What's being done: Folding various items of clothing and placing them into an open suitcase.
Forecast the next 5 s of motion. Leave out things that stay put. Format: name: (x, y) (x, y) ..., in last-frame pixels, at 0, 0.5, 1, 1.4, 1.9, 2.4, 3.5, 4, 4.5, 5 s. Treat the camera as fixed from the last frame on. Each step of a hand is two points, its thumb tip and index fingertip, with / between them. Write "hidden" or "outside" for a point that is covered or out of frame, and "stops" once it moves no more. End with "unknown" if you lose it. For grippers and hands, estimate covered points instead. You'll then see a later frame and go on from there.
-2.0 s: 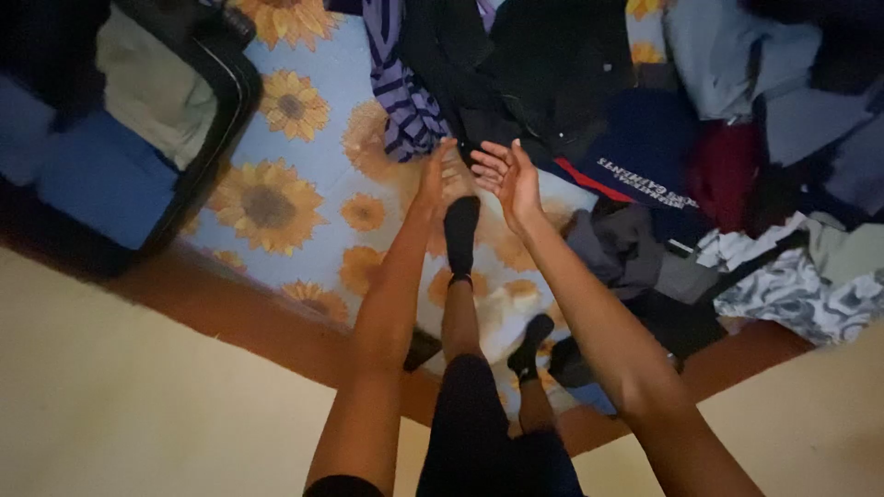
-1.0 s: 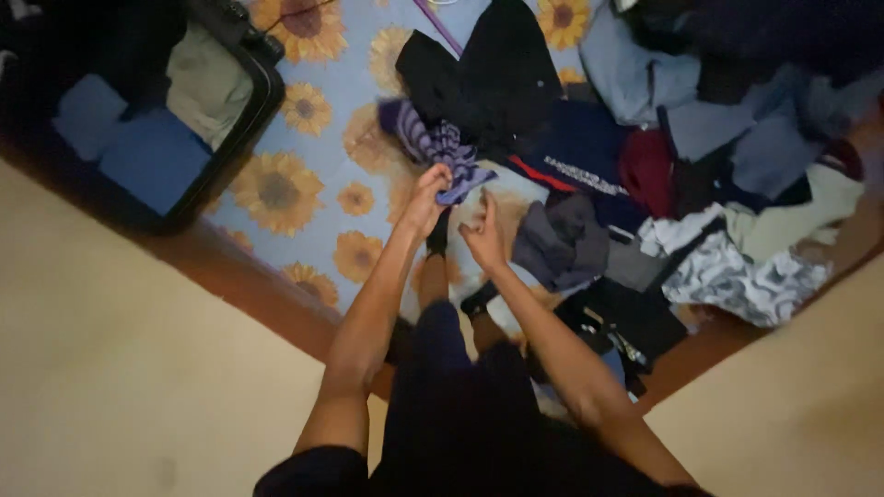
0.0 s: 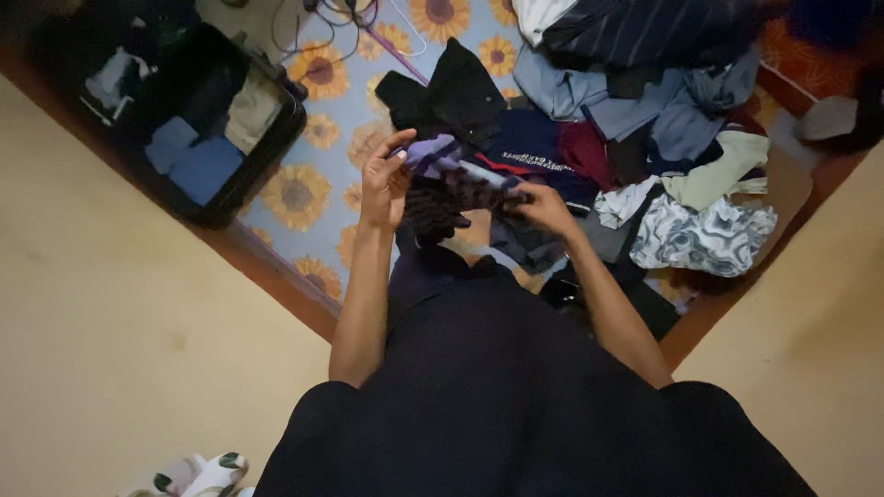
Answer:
purple striped sweater: (456, 177) (467, 124) (496, 97) (498, 127) (518, 110) (530, 100) (451, 133) (428, 139) (452, 141) (445, 144)
left hand: (404, 153)/(411, 133) (397, 163)/(398, 145) (406, 151)/(403, 162) (467, 174)/(458, 133) (483, 193)/(475, 166) (449, 159)/(454, 142) (446, 140)/(446, 146) (402, 94)/(420, 101) (448, 142)/(433, 103) (418, 128)/(426, 112)
right hand: (514, 208)/(508, 196) (574, 92)/(564, 75) (629, 50)/(590, 55) (554, 74)/(521, 91) (635, 55)/(586, 99) (678, 73)/(625, 137) (483, 89)/(468, 99) (448, 144)/(450, 108) (476, 104)/(455, 102) (470, 109)/(461, 84)

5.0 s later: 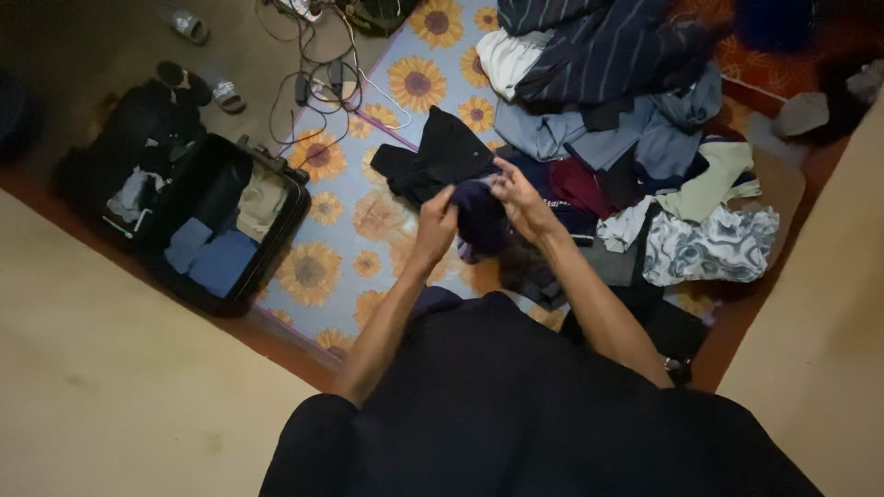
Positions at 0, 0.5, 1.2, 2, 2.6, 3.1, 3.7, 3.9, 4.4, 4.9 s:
purple striped sweater: (479, 213) (462, 221) (441, 204) (435, 214) (426, 219) (456, 212) (466, 190) (467, 189) (472, 178) (473, 224)
left hand: (455, 201)/(461, 188) (454, 173)/(464, 172) (395, 159)/(404, 150) (380, 161)/(395, 161) (351, 195)/(342, 183) (333, 204)/(333, 198) (343, 199)/(333, 165) (348, 203)/(347, 177) (294, 127)/(301, 154) (371, 207)/(379, 209)
right hand: (499, 183)/(488, 165) (485, 220)/(492, 210) (501, 242)/(501, 240) (474, 245)/(467, 248) (516, 227)/(521, 206) (581, 179)/(578, 172) (602, 170)/(591, 158) (579, 193)/(589, 156) (665, 158)/(651, 160) (572, 220)/(568, 224)

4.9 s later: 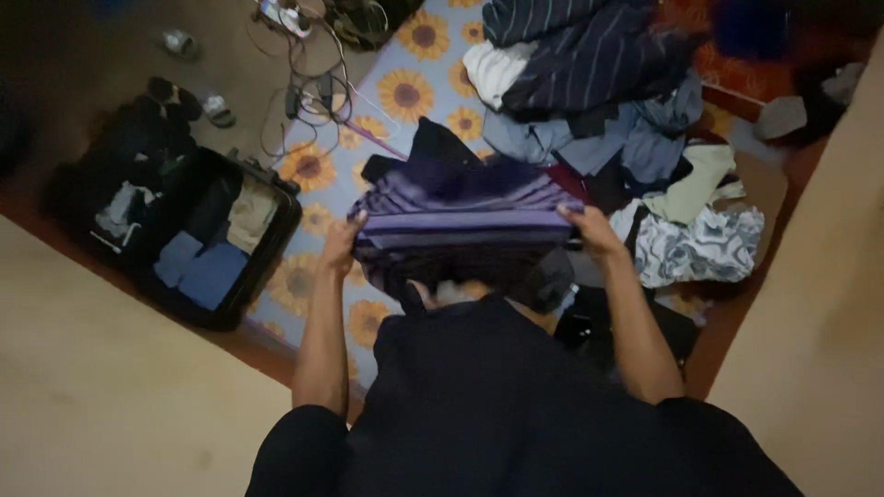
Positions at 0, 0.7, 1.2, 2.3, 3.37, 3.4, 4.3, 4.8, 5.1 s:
purple striped sweater: (464, 224) (465, 238) (460, 228) (461, 216) (457, 192) (458, 192) (446, 214) (478, 206) (497, 217)
left hand: (363, 214)/(371, 215) (326, 212)/(324, 215) (318, 211)/(315, 201) (362, 206)/(364, 210) (453, 198)/(452, 184) (452, 197)/(452, 184) (382, 216)/(390, 208) (420, 212)/(428, 209) (449, 225)/(451, 218)
right hand: (561, 212)/(558, 217) (593, 207)/(597, 221) (594, 203)/(598, 185) (554, 189)/(552, 190) (474, 207)/(462, 185) (474, 206)/(464, 184) (510, 205)/(512, 198) (523, 153)/(529, 138) (532, 152)/(537, 134)

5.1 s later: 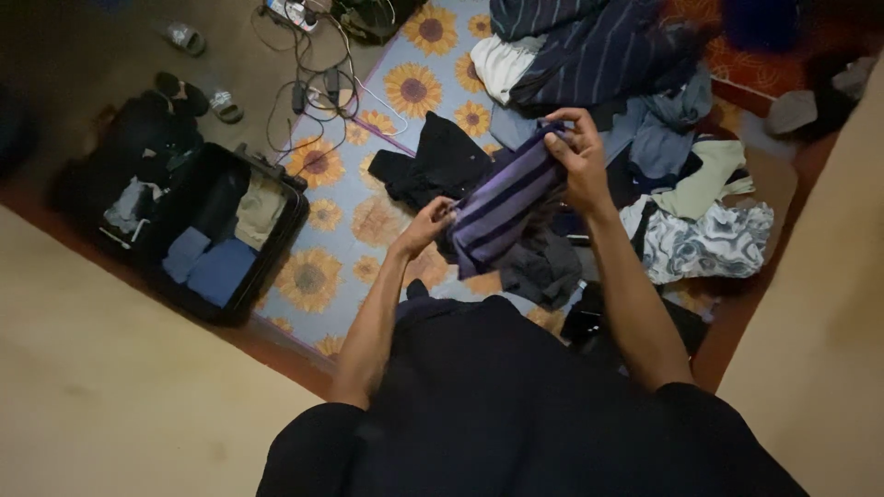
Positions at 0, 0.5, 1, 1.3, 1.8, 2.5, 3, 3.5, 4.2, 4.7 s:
purple striped sweater: (506, 204) (495, 199) (503, 202) (513, 200) (524, 203) (540, 225) (536, 223) (515, 190) (504, 198) (503, 199)
left hand: (454, 212)/(457, 205) (435, 220)/(446, 206) (443, 230)/(447, 213) (439, 230)/(437, 218) (481, 221)/(475, 191) (496, 248)/(492, 228) (483, 229)/(489, 224) (446, 221)/(443, 219) (444, 229)/(456, 216) (452, 228)/(450, 234)
right hand: (546, 136)/(552, 117) (538, 151)/(535, 133) (545, 151)/(540, 134) (552, 137)/(547, 122) (556, 157)/(544, 141) (577, 159)/(565, 137) (570, 166)/(558, 145) (588, 132)/(589, 116) (574, 132)/(575, 120) (561, 134)/(561, 124)

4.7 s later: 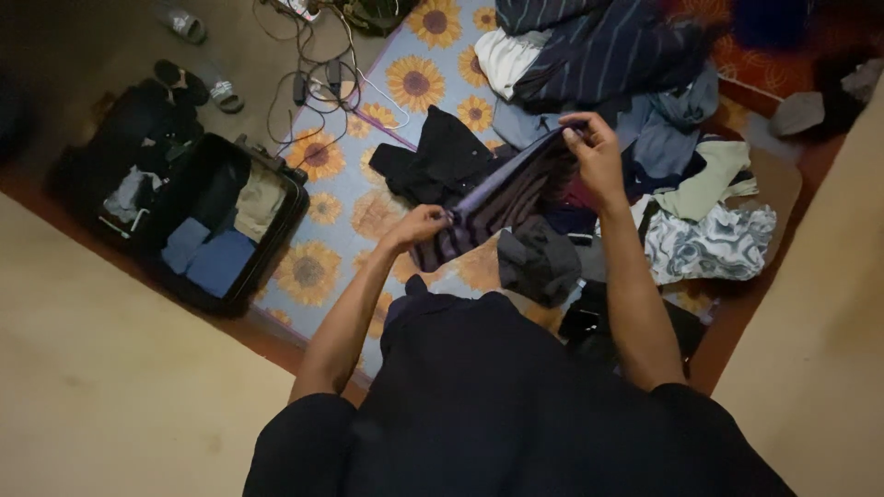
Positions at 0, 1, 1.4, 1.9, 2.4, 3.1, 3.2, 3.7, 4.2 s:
purple striped sweater: (504, 197) (440, 197) (449, 223) (473, 212) (478, 207) (462, 204) (460, 201) (455, 210) (471, 197)
left hand: (452, 227)/(450, 232) (411, 185)/(431, 185) (430, 172)/(440, 186) (442, 231)/(448, 224) (397, 179)/(439, 179) (398, 211)/(407, 194) (399, 209)/(404, 201) (401, 203)/(413, 190) (425, 203)/(426, 182)
right hand: (563, 132)/(562, 121) (482, 223)/(480, 192) (462, 242)/(453, 210) (503, 199)/(490, 187) (530, 162)/(508, 161) (539, 191)/(519, 183) (529, 192)/(507, 180) (501, 212)/(489, 200) (516, 197)/(500, 196)

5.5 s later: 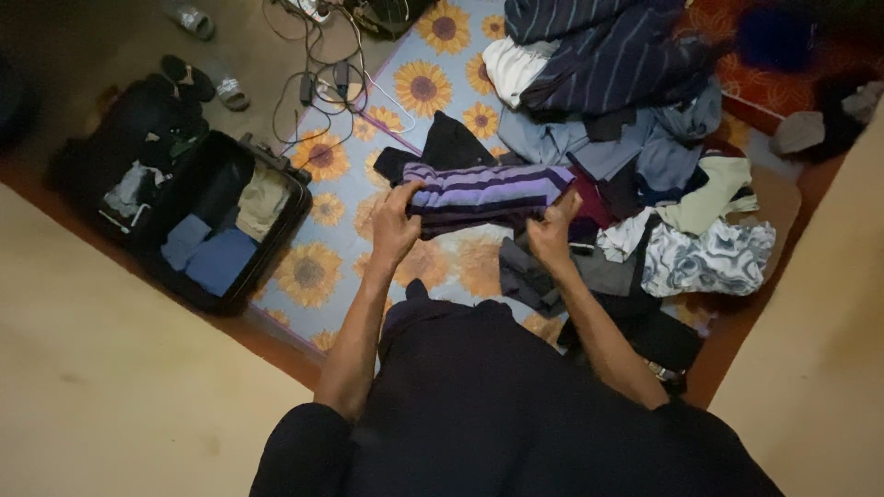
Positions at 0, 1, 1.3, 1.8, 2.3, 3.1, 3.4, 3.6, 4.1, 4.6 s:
purple striped sweater: (483, 195) (475, 212) (482, 206) (475, 219) (481, 202) (496, 191) (494, 195) (491, 193) (492, 207) (490, 218)
left hand: (413, 217)/(421, 184) (452, 195)/(459, 190) (481, 232)/(467, 191) (448, 215)/(454, 204) (502, 250)/(496, 212) (441, 228)/(453, 216) (425, 217)/(441, 213) (420, 225)/(437, 222) (461, 231)/(481, 227) (433, 240)/(440, 225)
right hand: (530, 217)/(531, 199) (477, 225)/(476, 204) (497, 204)/(487, 207) (493, 204)/(485, 207) (495, 207)/(491, 201) (535, 179)/(512, 176) (540, 176)/(518, 176) (544, 179)/(524, 177) (532, 188)/(508, 191) (559, 202)/(537, 200)

